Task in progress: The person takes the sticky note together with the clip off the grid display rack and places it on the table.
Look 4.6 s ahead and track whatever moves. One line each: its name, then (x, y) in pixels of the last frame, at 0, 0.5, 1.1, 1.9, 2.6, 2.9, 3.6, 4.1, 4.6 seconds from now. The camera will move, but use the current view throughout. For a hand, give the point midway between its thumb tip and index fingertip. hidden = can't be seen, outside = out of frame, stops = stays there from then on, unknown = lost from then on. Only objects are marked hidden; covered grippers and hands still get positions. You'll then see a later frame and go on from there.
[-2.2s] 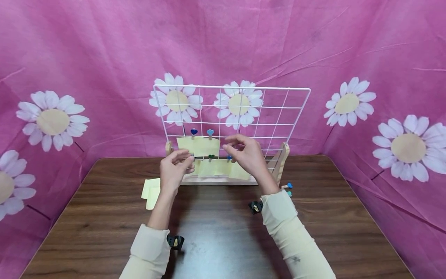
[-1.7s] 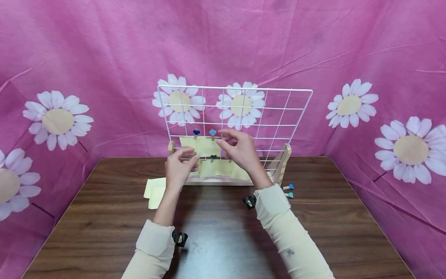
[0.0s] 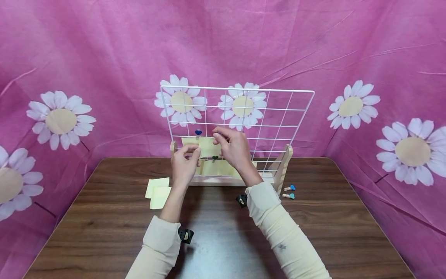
yellow sticky note: (209, 146) (208, 147) (206, 148) (203, 157) (200, 163) (198, 166) (192, 174) (189, 181) (183, 190)
light blue heart clip: (216, 137) (218, 137) (226, 138) (247, 148) (258, 163) (263, 168) (273, 175) (281, 180) (286, 182)
left hand: (203, 148) (200, 149) (197, 152) (194, 158) (190, 164) (188, 167) (183, 176) (179, 183) (174, 192)
right hand: (216, 132) (218, 129) (228, 131) (251, 141) (263, 156) (268, 162) (279, 172) (286, 176) (294, 180)

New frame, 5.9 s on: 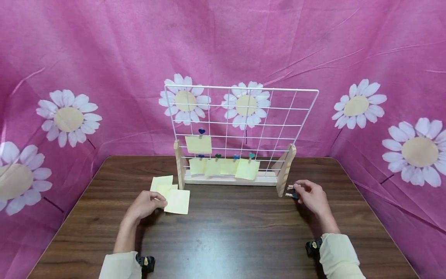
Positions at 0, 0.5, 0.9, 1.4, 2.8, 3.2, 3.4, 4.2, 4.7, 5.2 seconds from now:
left hand: (168, 206) (166, 210) (165, 211) (164, 211) (180, 186) (184, 179) (187, 175) (192, 161) (193, 154) (194, 151)
right hand: (302, 186) (301, 191) (301, 193) (303, 189) (272, 179) (259, 170) (254, 167) (233, 150) (216, 138) (204, 129)

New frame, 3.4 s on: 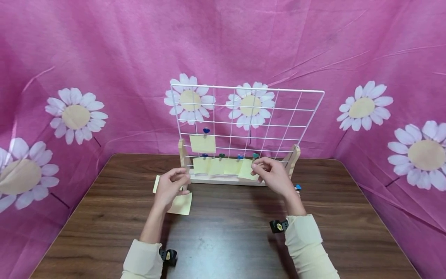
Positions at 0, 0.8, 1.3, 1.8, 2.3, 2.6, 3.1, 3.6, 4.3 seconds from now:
left hand: (191, 174) (196, 160) (197, 154) (198, 150) (200, 151) (199, 152) stops
right hand: (257, 167) (237, 149) (221, 138) (208, 129) (207, 129) (207, 130) (207, 131) (209, 131) (218, 131)

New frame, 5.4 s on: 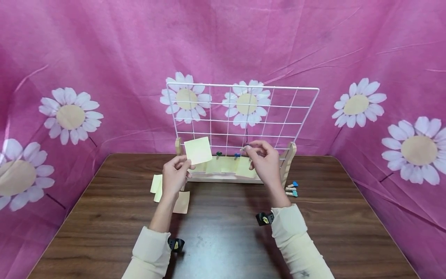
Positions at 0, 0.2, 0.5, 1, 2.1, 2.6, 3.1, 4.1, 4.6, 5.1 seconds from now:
yellow sticky note: (198, 150) (199, 153) (199, 157) (199, 160) (198, 171) (197, 176) (196, 182) (193, 191) (194, 193) (195, 194)
dark blue heart clip: (244, 149) (251, 150) (260, 157) (264, 162) (273, 171) (280, 174) (287, 180) (292, 189) stops
left hand: (193, 160) (193, 162) (193, 165) (192, 169) (190, 180) (189, 184) (187, 191) (184, 199) stops
right hand: (252, 146) (259, 148) (267, 154) (271, 162) (279, 170) (285, 175) (293, 180) (301, 191) stops

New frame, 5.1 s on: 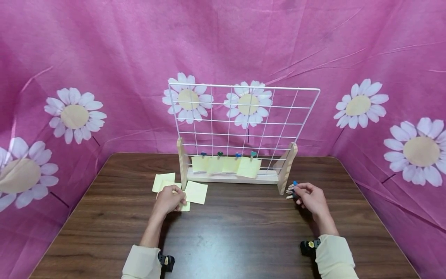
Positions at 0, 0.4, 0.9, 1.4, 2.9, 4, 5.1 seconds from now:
left hand: (185, 198) (191, 194) (200, 186) (212, 185) (233, 176) (245, 174) (247, 174)
right hand: (301, 189) (299, 188) (291, 181) (281, 173) (259, 155) stops

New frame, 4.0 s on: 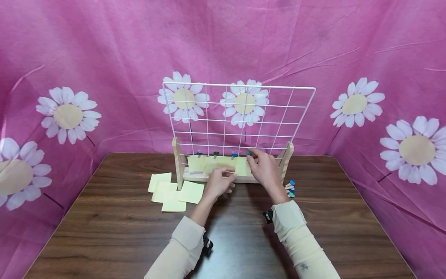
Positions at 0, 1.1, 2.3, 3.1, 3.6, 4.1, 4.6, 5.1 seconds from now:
yellow sticky note: (242, 167) (242, 166) (243, 166) (241, 173) (239, 176) (233, 175) (223, 175) (217, 176)
green heart clip: (249, 153) (249, 155) (249, 156) (253, 159) (258, 162) (261, 166) (265, 171) (270, 175)
left hand: (241, 174) (244, 174) (242, 173) (236, 180) (233, 181) (226, 181) (217, 182) (211, 185)
right hand: (252, 152) (252, 153) (252, 156) (257, 154) (263, 158) (267, 162) (272, 167) (276, 171)

